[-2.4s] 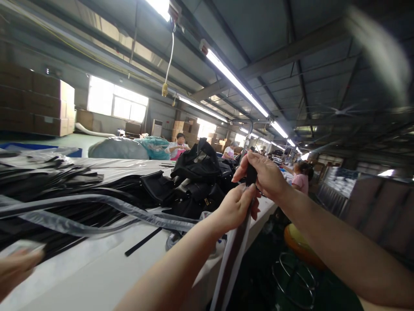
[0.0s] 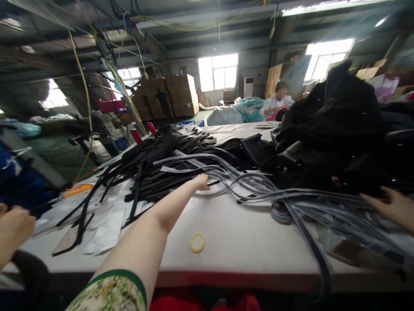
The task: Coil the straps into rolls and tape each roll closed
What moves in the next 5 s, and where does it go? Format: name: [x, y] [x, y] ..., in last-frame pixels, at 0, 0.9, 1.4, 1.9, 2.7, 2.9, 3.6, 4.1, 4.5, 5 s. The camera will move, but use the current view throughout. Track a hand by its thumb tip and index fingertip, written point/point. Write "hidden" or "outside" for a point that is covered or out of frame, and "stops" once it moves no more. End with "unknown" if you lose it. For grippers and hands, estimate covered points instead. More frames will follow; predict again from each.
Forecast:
black strap in clear plastic sleeve: [304, 195] [252, 208] [352, 291] outside outside outside outside outside outside outside
left hand: [214, 185]/[212, 175] [246, 189]/[239, 191] [271, 259]/[253, 267] [240, 182]/[224, 196] [351, 271]/[344, 282] unknown
right hand: [343, 195]/[351, 191] [245, 195]/[242, 187] [282, 254]/[281, 268] unknown

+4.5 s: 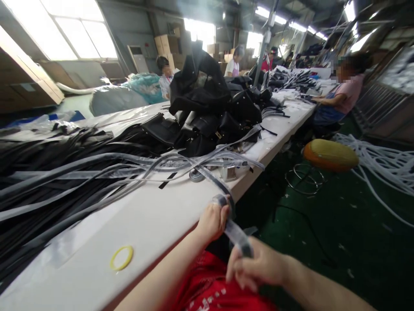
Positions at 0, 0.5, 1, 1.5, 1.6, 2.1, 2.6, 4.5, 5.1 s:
black strap in clear plastic sleeve: [234, 232] [233, 232] [220, 228] [215, 192] [208, 203] [232, 221] [222, 241] [216, 247] [220, 264]
white paper strip: hidden hidden hidden hidden hidden hidden hidden [253, 147] [247, 255]
left hand: [233, 210]/[232, 212] [229, 217]/[231, 205] [218, 202]/[227, 201] [198, 175]/[219, 188] [200, 173]/[216, 183] [231, 213]/[226, 238] [222, 210]/[225, 242] [215, 235]/[220, 241] [220, 248]/[228, 249]
right hand: [234, 252]/[229, 265] [232, 258]/[229, 275] [222, 258]/[221, 275] [220, 228]/[218, 225] [216, 233]/[212, 240] [239, 213]/[241, 219] [234, 231]/[221, 232] [251, 148]/[251, 148] [245, 260]/[255, 260]

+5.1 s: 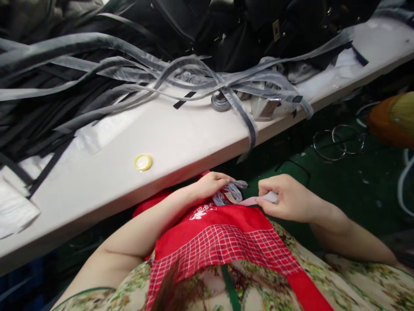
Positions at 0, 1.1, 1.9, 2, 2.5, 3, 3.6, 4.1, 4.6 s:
black strap in clear plastic sleeve: [228, 193] [231, 198] [245, 204] [241, 200] [241, 202] [234, 187] [229, 175] [227, 176] [228, 178]
white paper strip: [262, 199] [244, 186] [247, 192] [242, 189] [240, 193] [234, 179] [225, 176] stops
left hand: [231, 182]/[237, 185] [233, 185]/[239, 189] [244, 200]/[241, 204] [240, 196]/[238, 202] [242, 200]/[236, 188] [242, 183]/[239, 185] [233, 179]/[231, 177] [225, 181]/[229, 178] [228, 182]/[231, 180]
right hand: [259, 202]/[269, 205] [237, 188]/[244, 189] [242, 185]/[238, 190] [243, 183]/[238, 186] [239, 194]/[236, 193] [245, 198]/[233, 182] [277, 90]/[275, 94] [266, 96]/[268, 100] [273, 89]/[272, 97]

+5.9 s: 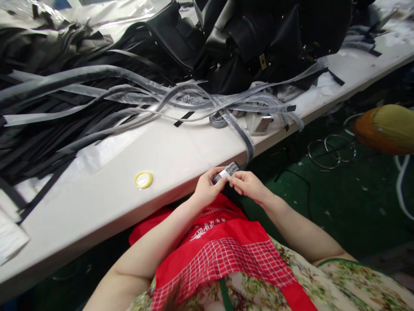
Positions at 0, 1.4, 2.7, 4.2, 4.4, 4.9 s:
black strap in clear plastic sleeve: [226, 174] [212, 134] [217, 133] stops
black strap in clear plastic sleeve: hidden [181, 91] [354, 150] [232, 200] [250, 169] [243, 179]
white paper strip: [224, 175] hidden [216, 134] [216, 134] [216, 134] hidden
left hand: [229, 178]/[227, 170] [125, 117]/[118, 107] [207, 183]/[201, 202] [233, 173]/[233, 167] [235, 177]/[231, 194] [240, 180]/[230, 182]
right hand: [227, 177]/[233, 186] [211, 142]/[210, 134] [390, 147]/[393, 131] [228, 221]/[220, 231] [257, 181]/[254, 168] [253, 189]/[245, 198]

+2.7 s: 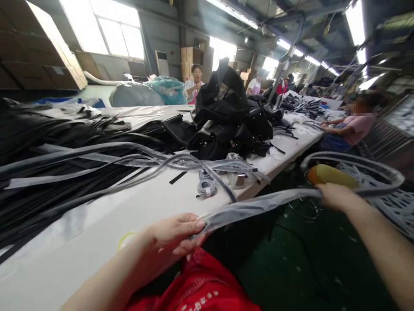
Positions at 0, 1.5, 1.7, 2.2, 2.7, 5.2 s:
black strap in clear plastic sleeve: [291, 195] [223, 246] [235, 217] [231, 227] [221, 226] hidden
left hand: [204, 224]/[199, 246] [221, 218]/[221, 217] [223, 224]/[222, 245] [228, 228]/[220, 234] [216, 206]/[225, 213] unknown
right hand: [314, 193]/[311, 183] [221, 269]/[215, 289] [242, 227]/[238, 216] [239, 234]/[235, 248] [216, 253]/[213, 265] [245, 160]/[246, 159]

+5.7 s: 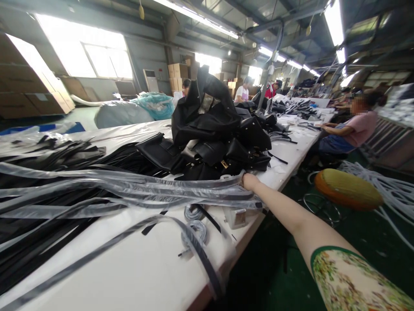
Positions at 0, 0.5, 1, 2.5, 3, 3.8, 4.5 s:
white paper strip: hidden [255, 178] outside outside outside outside outside
right hand: [241, 185]/[243, 181] [262, 179]/[265, 180] outside outside outside outside outside

